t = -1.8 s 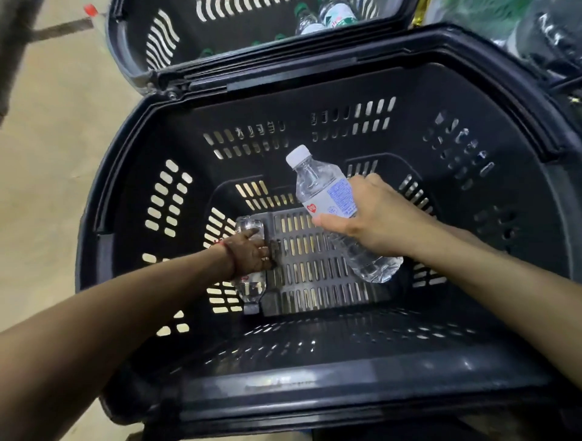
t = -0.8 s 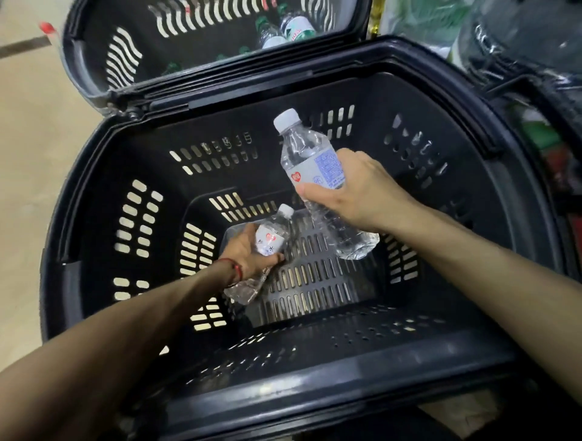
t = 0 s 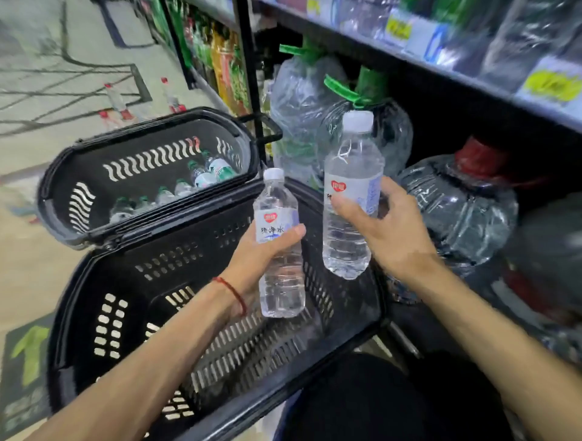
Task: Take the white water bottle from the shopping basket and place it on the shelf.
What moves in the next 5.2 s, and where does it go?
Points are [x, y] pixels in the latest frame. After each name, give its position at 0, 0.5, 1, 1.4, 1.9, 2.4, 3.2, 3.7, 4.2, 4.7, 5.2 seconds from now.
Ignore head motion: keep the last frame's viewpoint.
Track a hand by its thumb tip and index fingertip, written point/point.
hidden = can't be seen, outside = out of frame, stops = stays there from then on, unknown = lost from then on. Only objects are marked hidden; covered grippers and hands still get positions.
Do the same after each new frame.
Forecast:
white-capped water bottle: [351, 195] [567, 57] outside outside outside stops
white-capped water bottle: [278, 244] [367, 135] [479, 44] [486, 61] [495, 59] [524, 58] outside outside outside outside outside
left hand: [308, 234]/[294, 228] [433, 104]/[398, 102] outside outside outside outside unknown
right hand: [332, 198]/[341, 184] [529, 89]/[577, 23] outside outside outside outside unknown

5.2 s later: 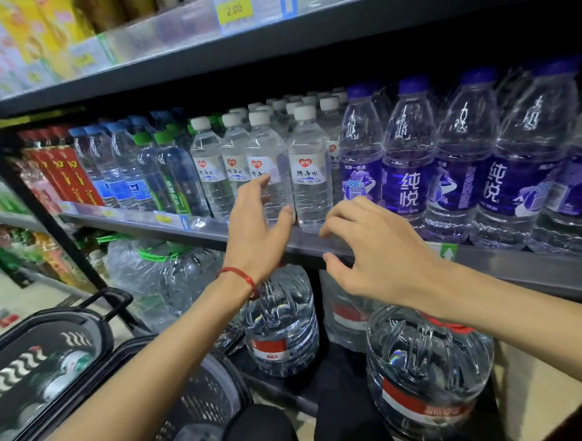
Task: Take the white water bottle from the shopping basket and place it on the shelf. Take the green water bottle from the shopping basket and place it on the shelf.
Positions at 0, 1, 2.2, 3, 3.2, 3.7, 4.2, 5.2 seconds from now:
green-capped water bottle: hidden hidden hidden hidden hidden hidden outside [2, 393]
left hand: [289, 205]/[272, 175] [167, 306]/[158, 283] unknown
right hand: [327, 256]/[329, 241] [199, 300]/[206, 289] unknown

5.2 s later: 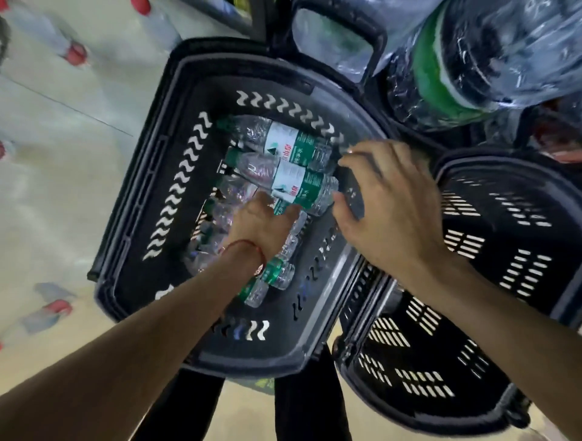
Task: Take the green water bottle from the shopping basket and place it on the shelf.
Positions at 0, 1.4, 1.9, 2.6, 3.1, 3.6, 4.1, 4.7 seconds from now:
green-capped water bottle: [259, 202] [203, 193] [199, 195] [265, 391] hidden hidden hidden hidden
green-capped water bottle: [284, 179] [284, 179] [272, 169] [470, 325] hidden hidden hidden hidden
left hand: [303, 205]/[273, 202] [241, 217]/[217, 194] [234, 216]/[211, 195] [348, 415]/[300, 321] unknown
right hand: [340, 191]/[350, 161] [288, 178]/[287, 132] [258, 188]/[283, 161] [404, 371]/[449, 304] unknown

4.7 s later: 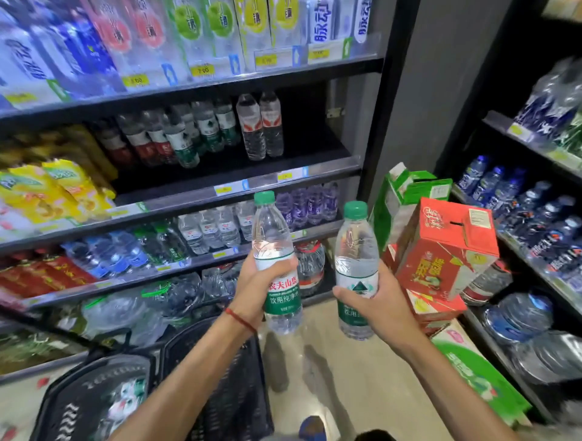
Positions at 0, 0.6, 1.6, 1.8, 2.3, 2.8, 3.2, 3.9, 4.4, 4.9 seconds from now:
green-capped water bottle: [276, 264] [265, 200] [211, 151] [210, 142] [201, 128] [198, 127] [199, 128] [201, 137] stops
green-capped water bottle: [356, 271] [324, 178] [272, 153] [271, 154] [268, 164] [268, 168] [268, 170] [247, 169] [218, 141] [224, 134]
left hand: [297, 268]/[288, 252] [280, 202]/[264, 192] [227, 162]/[206, 142] [226, 152]/[208, 152] [200, 137]/[194, 126] [209, 129]/[188, 126] [210, 132]/[189, 129] [211, 197]/[199, 187] [203, 191]/[192, 182] [207, 194]/[197, 186]
right hand: [333, 292]/[348, 263] [313, 200]/[319, 179] [261, 172]/[268, 153] [260, 172]/[267, 152] [258, 179]/[264, 162] [259, 184]/[264, 167] [258, 186]/[264, 169] [240, 192]/[244, 169] [213, 163]/[220, 136] [218, 149]/[228, 137]

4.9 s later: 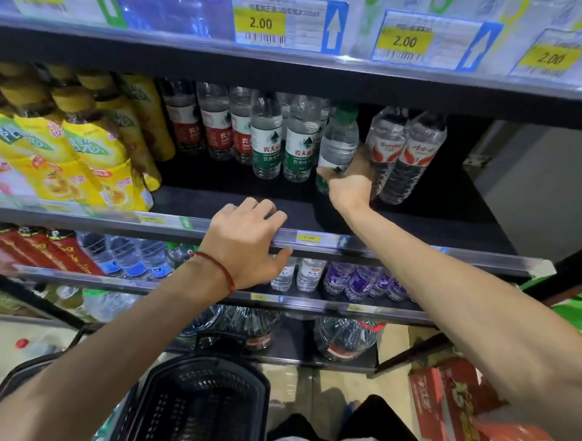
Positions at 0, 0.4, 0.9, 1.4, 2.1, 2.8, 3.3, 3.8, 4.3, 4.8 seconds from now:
green-capped water bottle: [337, 152] [333, 140] [332, 142] [331, 147] [331, 147] [331, 147] hidden hidden hidden hidden
left hand: [288, 248]/[274, 222] [284, 243]/[275, 219] [285, 240]/[275, 217] [299, 239]/[287, 218] outside unknown
right hand: [319, 170]/[338, 157] [320, 155]/[346, 132] [315, 157]/[344, 141] [346, 232]/[351, 226] [400, 434]/[401, 393] outside outside outside outside outside/[44, 434]

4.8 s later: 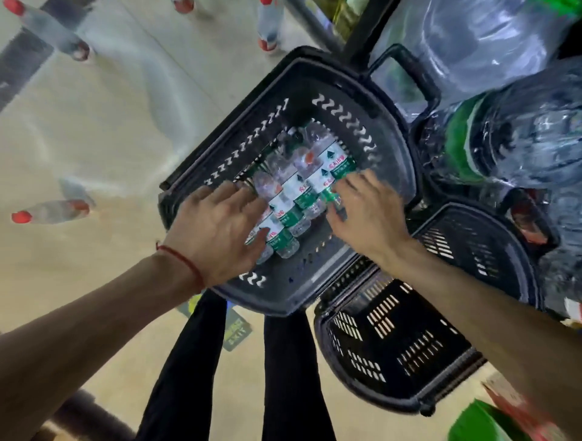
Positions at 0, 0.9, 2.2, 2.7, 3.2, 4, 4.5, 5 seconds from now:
green-capped water bottle: [331, 155] [329, 157] [338, 193] [341, 192] [346, 220] outside outside hidden
green-capped water bottle: [271, 230] [271, 230] [268, 218] [270, 217] [270, 214] [275, 282] outside outside
left hand: [262, 229]/[250, 210] [281, 197]/[272, 187] [288, 223]/[250, 220] [293, 218]/[255, 218] [284, 222]/[264, 224] outside/[282, 351] unknown
right hand: [332, 203]/[341, 193] [320, 164]/[342, 151] [320, 211]/[334, 186] [324, 210]/[337, 189] [326, 236]/[342, 214] outside outside unknown

